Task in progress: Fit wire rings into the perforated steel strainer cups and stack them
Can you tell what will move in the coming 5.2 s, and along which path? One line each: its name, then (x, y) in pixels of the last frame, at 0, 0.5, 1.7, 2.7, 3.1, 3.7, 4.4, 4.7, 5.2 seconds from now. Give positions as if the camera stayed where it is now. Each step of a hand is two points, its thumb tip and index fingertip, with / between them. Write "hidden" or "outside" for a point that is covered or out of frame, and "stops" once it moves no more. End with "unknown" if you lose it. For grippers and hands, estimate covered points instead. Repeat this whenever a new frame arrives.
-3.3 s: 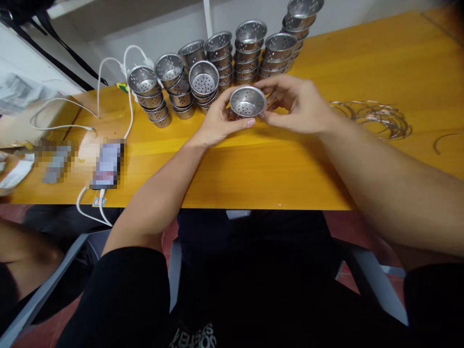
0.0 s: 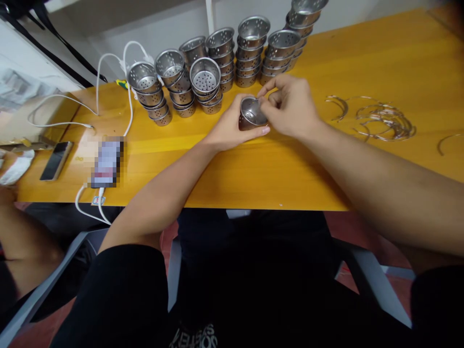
perforated steel strainer cup: (252, 112) (245, 114) (246, 113) (240, 108) (243, 107) (252, 101) (234, 99) stops
thin wire ring: (259, 106) (257, 113) (251, 114) (245, 107) (246, 105) hidden hidden hidden hidden
left hand: (264, 134)/(255, 101) (261, 128)/(253, 111) (257, 132)/(253, 106) (253, 123)/(245, 97) (256, 123)/(246, 95) (258, 142)/(259, 133) (247, 132)/(248, 124) (245, 134)/(248, 126) (247, 136)/(250, 127)
right hand: (244, 103)/(259, 102) (253, 110)/(254, 111) (247, 122)/(260, 113) (251, 124)/(250, 115) (247, 128)/(248, 116) (253, 116)/(255, 109) (253, 84)/(242, 72) (206, 39)/(204, 4) (174, 62)/(187, 42)

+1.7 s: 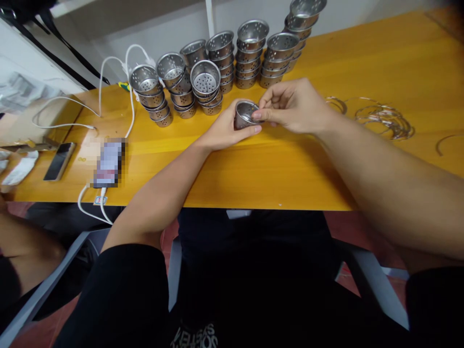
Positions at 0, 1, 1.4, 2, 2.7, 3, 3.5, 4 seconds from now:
perforated steel strainer cup: (246, 114) (240, 109) (242, 108) (252, 102) (233, 100) stops
thin wire ring: (250, 115) (244, 108) (245, 106) hidden hidden hidden hidden hidden
left hand: (257, 133)/(253, 107) (253, 124)/(245, 98) (255, 124)/(246, 96) (258, 143)/(259, 134) (247, 133)/(248, 125) (245, 135)/(248, 127) stops
right hand: (247, 123)/(259, 114) (250, 125)/(249, 116) (247, 128)/(248, 117) (253, 117)/(255, 110) (252, 86)/(242, 74) (206, 43)/(205, 8) (175, 65)/(187, 45) (191, 80)/(194, 46)

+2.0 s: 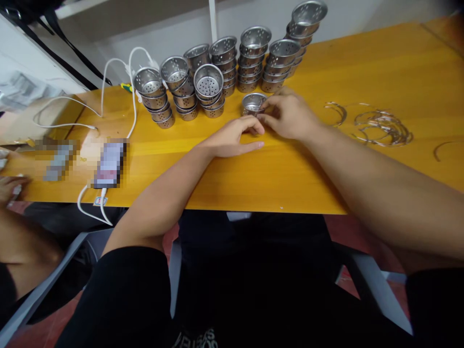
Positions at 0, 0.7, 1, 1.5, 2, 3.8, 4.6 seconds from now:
perforated steel strainer cup: (253, 105) (236, 96) stops
stack of steel strainer cups: (198, 60) (198, 60) (198, 60) (193, 61) (196, 57) (358, 55) (356, 60)
perforated steel strainer cup: hidden hidden hidden hidden hidden (393, 13) (279, 107)
left hand: (259, 146)/(260, 137) (248, 136)/(249, 128) (246, 138)/(249, 130) (249, 139)/(251, 131) (249, 139)/(251, 132) (244, 137)/(246, 131) (246, 136)/(249, 117)
right hand: (254, 120)/(256, 114) (254, 90)/(244, 78) (209, 47)/(209, 13) (178, 67)/(191, 49) (194, 83)/(196, 50) (347, 50)/(382, 16) (256, 121)/(263, 93)

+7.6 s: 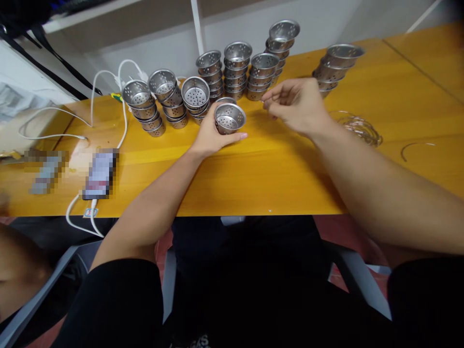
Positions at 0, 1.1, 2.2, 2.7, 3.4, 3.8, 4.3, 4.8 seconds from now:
thin wire ring: (268, 104) (262, 103) (244, 127) (239, 125) (239, 122) (235, 119) stops
left hand: (244, 139)/(231, 102) (249, 140)/(239, 114) (246, 138)/(240, 117) (243, 140)/(240, 116) (241, 134)/(233, 110) (241, 130)/(232, 108) (243, 135)/(234, 107) (246, 131)/(235, 109)
right hand: (262, 107)/(260, 101) (245, 104)/(258, 106) (240, 134)/(247, 126) (237, 133)/(248, 127) (241, 128)/(241, 114) (240, 132)/(241, 125) (238, 139)/(238, 130) (238, 137)/(242, 130)

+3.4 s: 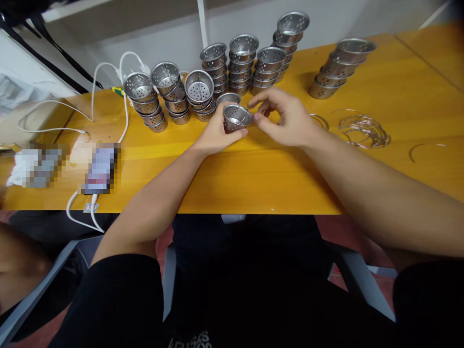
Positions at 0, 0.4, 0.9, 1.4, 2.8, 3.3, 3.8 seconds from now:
perforated steel strainer cup: (228, 99) (228, 99) (228, 99) (228, 99) hidden (238, 113) (229, 109)
perforated steel strainer cup: (236, 119) (233, 117) (235, 118) (236, 118) (242, 110) (238, 103) (229, 96)
left hand: (244, 131)/(237, 106) (244, 127)/(235, 104) (246, 132)/(238, 103) (249, 128)/(239, 105) (239, 127)/(231, 115) (245, 141)/(248, 134) (237, 133)/(239, 127)
right hand: (245, 124)/(245, 110) (244, 128)/(244, 122) (241, 136)/(241, 126) (241, 134)/(245, 126) (240, 126)/(245, 113) (240, 123)/(246, 93) (302, 110)/(306, 107)

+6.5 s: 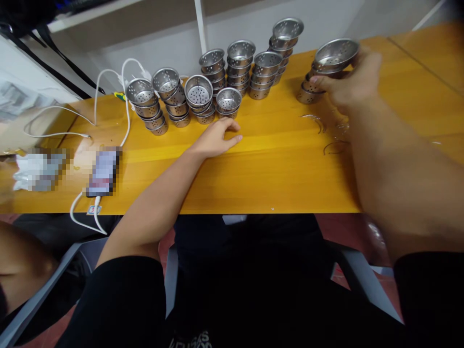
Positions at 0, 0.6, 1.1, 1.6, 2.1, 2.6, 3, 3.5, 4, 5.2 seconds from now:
perforated steel strainer cup: (336, 55) (255, 107) (242, 111) (239, 116) (238, 118) (236, 120) (234, 118) (236, 120) (238, 122) (238, 124)
perforated steel strainer cup: (333, 69) hidden (280, 102) (284, 99) stops
thin wire ring: hidden hidden hidden (315, 120) (314, 118) (309, 118) (284, 102) (257, 103) (248, 116) (243, 125)
left hand: (237, 138)/(239, 131) (252, 131)/(246, 104) (250, 126)/(237, 99) (243, 135)/(235, 105) (243, 135)/(235, 106) (246, 138)/(236, 109) (244, 136)/(236, 102) unknown
right hand: (306, 83)/(320, 60) (246, 134)/(245, 103) (267, 121)/(273, 93) (305, 118)/(308, 118) (309, 119)/(320, 118) (304, 119)/(311, 115) (286, 114)/(280, 104) (249, 106)/(257, 108) (237, 118)/(248, 119) (239, 132)/(250, 123)

